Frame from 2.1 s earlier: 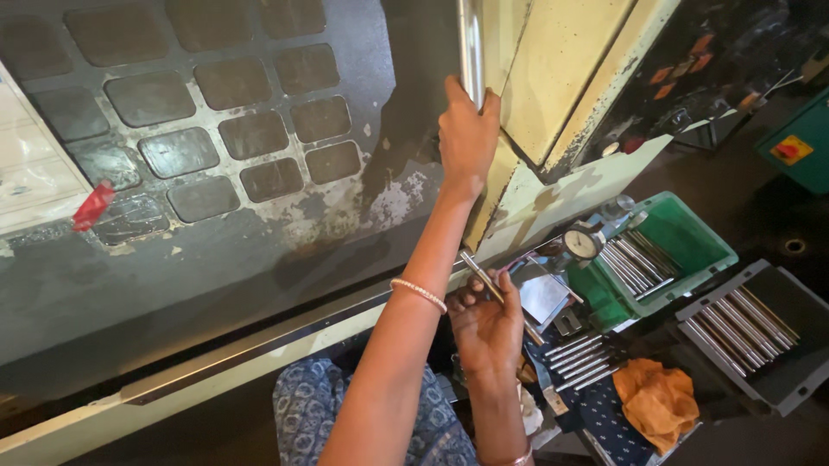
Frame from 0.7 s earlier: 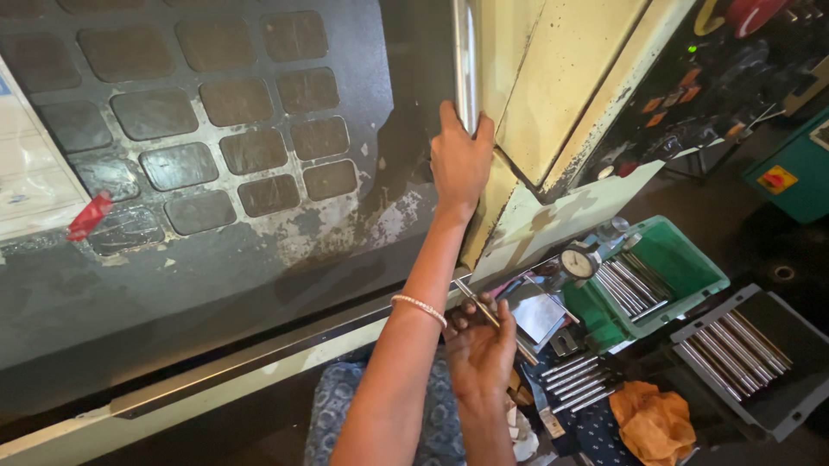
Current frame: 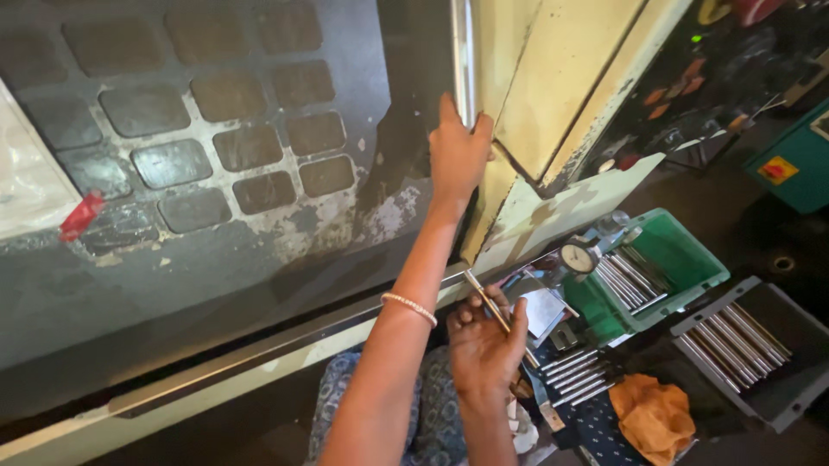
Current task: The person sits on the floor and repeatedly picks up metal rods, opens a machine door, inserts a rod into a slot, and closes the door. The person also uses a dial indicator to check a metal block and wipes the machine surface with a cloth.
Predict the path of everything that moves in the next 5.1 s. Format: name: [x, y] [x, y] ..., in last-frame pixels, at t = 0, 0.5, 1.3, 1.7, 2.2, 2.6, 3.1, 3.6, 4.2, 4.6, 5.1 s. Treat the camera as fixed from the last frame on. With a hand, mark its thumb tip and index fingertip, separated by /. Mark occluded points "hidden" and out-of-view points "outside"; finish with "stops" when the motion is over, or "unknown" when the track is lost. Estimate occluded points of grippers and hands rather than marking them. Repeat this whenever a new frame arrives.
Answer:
grey sliding machine door with steel handle: [242, 186] [242, 186] [245, 182] [242, 183] [150, 208] outside outside outside outside outside outside
shiny steel rod: [500, 317] [498, 315] [504, 322] [507, 322] [500, 319] [461, 305] [340, 260] [212, 200] [206, 187] [197, 163] [178, 162]
machined steel rod: hidden hidden hidden hidden hidden hidden [179, 160] [179, 160] [232, 155] [195, 202] [225, 174]
left hand: [484, 115]/[460, 97] [485, 116]/[461, 99] [483, 113]/[466, 107] [482, 114]/[462, 105] [408, 124]/[391, 112] [271, 152]/[261, 149] [19, 155]/outside outside outside outside outside
right hand: [526, 301]/[491, 292] [504, 300]/[483, 282] [512, 308]/[487, 300] [519, 306]/[493, 301] [510, 299]/[489, 297] [468, 278]/[448, 282] [374, 227]/[339, 250] [203, 157]/[193, 170] [249, 119]/[230, 133] [182, 129]/[180, 151] [208, 153]/[210, 151]

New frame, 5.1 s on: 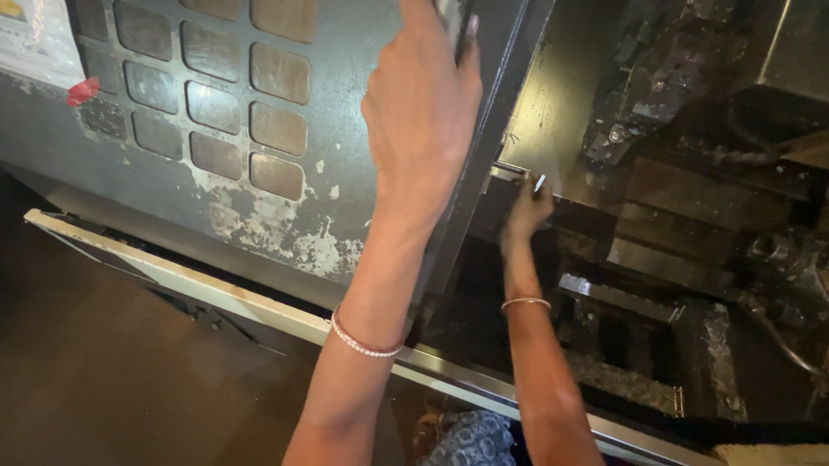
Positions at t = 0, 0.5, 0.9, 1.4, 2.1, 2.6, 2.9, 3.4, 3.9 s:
grey sliding machine door with steel handle: [194, 142] [187, 142] [180, 142] [182, 138] [195, 126] [188, 120] [233, 131] [399, 180] [500, 213]
machined steel rod: [532, 195] [537, 200] [539, 192] [525, 206] [489, 245] [539, 372] [626, 465] outside outside
left hand: [470, 34]/[427, 20] [464, 43]/[433, 40] [454, 27]/[411, 22] [448, 32]/outside [467, 58]/[436, 39] [408, 167]/[388, 176] [483, 179]/[452, 189] [823, 295]/[765, 266] outside
right hand: [530, 169]/[531, 167] [526, 166]/[536, 166] [524, 164]/[530, 166] [528, 156]/[525, 160] [500, 202]/[499, 201] [548, 326]/[542, 328] [647, 407]/[634, 412] outside outside

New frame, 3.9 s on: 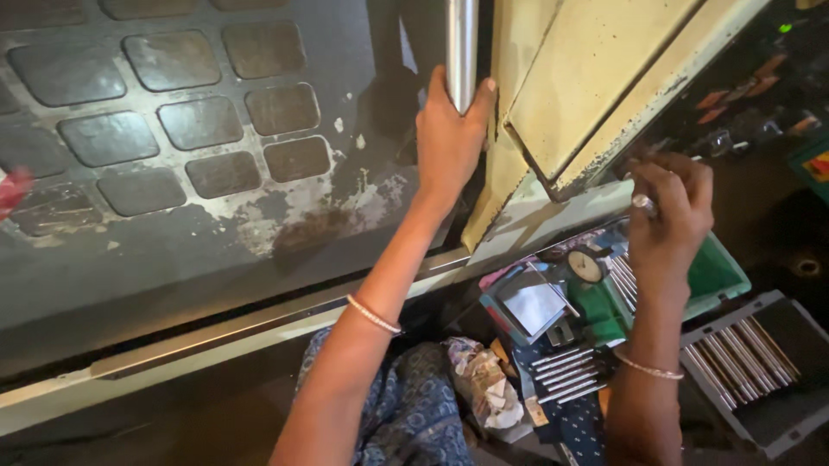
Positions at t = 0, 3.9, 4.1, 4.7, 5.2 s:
machined steel rod: [642, 203] [535, 322] [591, 349] [564, 346] [542, 373]
flat metal snap gauge: [561, 334] [561, 334] [561, 334] [535, 357] [513, 377]
right hand: [643, 183]/[639, 168] [529, 314]/[534, 305] [568, 339]/[570, 335] [547, 338]/[567, 353] [524, 385]/[522, 394]

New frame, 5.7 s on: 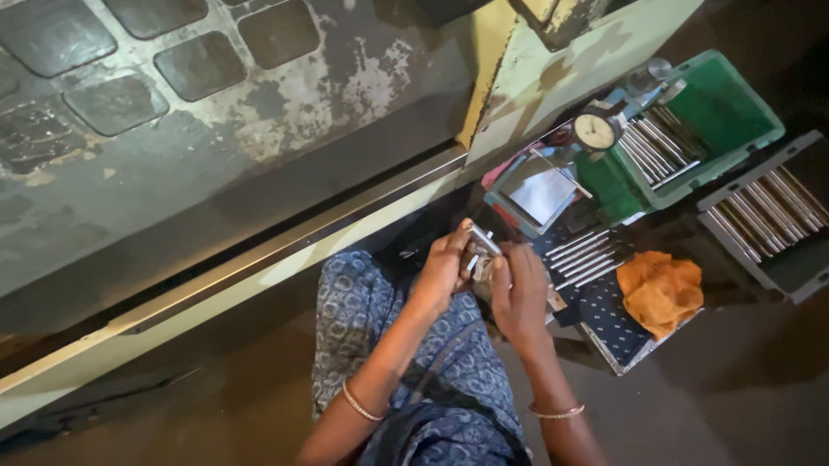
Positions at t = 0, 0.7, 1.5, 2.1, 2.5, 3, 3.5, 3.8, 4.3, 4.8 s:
machined steel rod: [487, 242] [484, 259] [584, 224] [596, 221] [549, 239] [499, 245] [492, 253] [494, 252] [534, 255] [452, 272]
flat metal snap gauge: [477, 255] [482, 259] [440, 256] [440, 263] [477, 271] [452, 295] [446, 295] [444, 296] [435, 293] [439, 281]
flat metal snap gauge: [579, 220] [579, 220] [579, 220] [579, 220] [520, 244] [481, 267] [475, 271] [476, 271] [459, 266] [446, 263]
left hand: [463, 224]/[474, 249] [482, 229]/[482, 259] [422, 228]/[441, 249] [421, 235]/[436, 253] [480, 244]/[491, 257] [467, 234]/[479, 263] [474, 240]/[484, 268] [475, 239]/[482, 265] [456, 236]/[469, 256] [427, 241]/[448, 246]
right hand: [501, 259]/[502, 248] [484, 278]/[489, 278] [575, 221]/[589, 231] [579, 212]/[586, 215] [535, 248]/[534, 250] [519, 271]/[513, 242] [514, 278]/[505, 266] [507, 277]/[494, 274] [507, 255]/[500, 259] [463, 280]/[466, 267]

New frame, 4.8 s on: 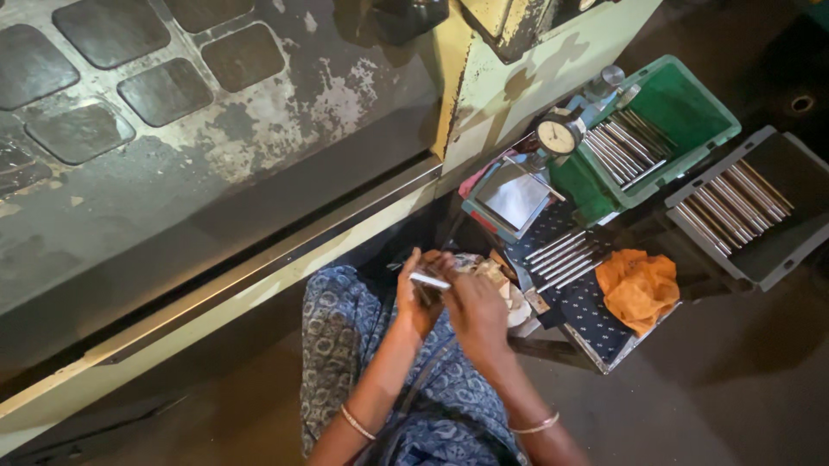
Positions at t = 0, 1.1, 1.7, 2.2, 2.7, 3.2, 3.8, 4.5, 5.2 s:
machined steel rod: [435, 282] [558, 244] [596, 236] [596, 157] [604, 160] stops
flat metal snap gauge: [425, 293] [529, 255] [546, 225] stops
flat metal snap gauge: [429, 274] [526, 254] hidden hidden hidden hidden hidden hidden hidden
left hand: [411, 253]/[432, 257] [452, 261]/[461, 258] [447, 268]/[453, 266] [452, 269]/[458, 268] [500, 266]/[515, 281] [523, 257]/[522, 271] [510, 259]/[510, 266] [508, 243]/[507, 244] [524, 271]/[527, 276]
right hand: [447, 290]/[449, 276] [540, 251]/[538, 255] [579, 234]/[586, 231] [583, 134]/[592, 159] [602, 243]/[601, 259] [596, 245]/[595, 241] [590, 250]/[581, 226] [581, 244]/[571, 219] [587, 253]/[588, 258]

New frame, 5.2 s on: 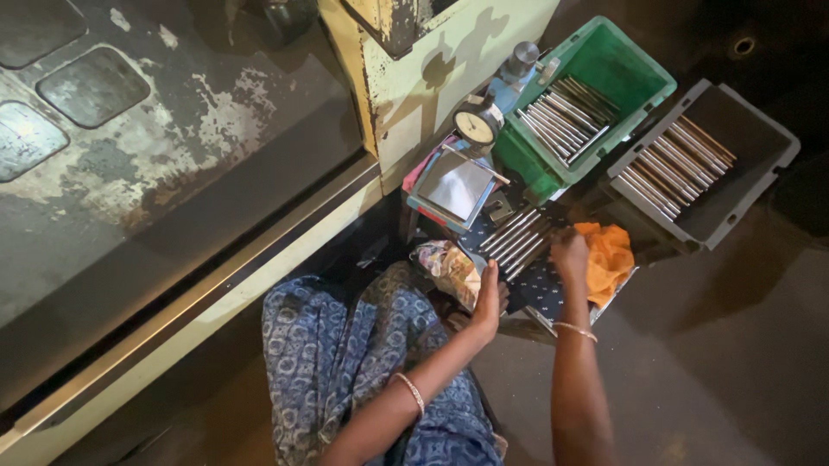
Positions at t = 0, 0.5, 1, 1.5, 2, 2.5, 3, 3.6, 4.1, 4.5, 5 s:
shiny steel rod: [528, 263] [516, 266] [476, 273] [414, 348] [376, 372] [156, 222] [77, 68] [75, 72] [77, 72] [80, 74] [73, 75]
left hand: [489, 253]/[495, 256] [465, 255]/[487, 257] [432, 278]/[414, 242] [445, 339]/[414, 301] [339, 286]/[346, 269] [93, 128]/[75, 105] [86, 52]/outside [81, 48]/outside [80, 52]/outside [72, 75]/outside [67, 76]/outside
right hand: [551, 226]/[553, 230] [534, 234]/[540, 229] [491, 234]/[463, 244] [440, 249]/[446, 278] [436, 255]/[415, 279] [240, 133]/[230, 94] [139, 34]/outside stops

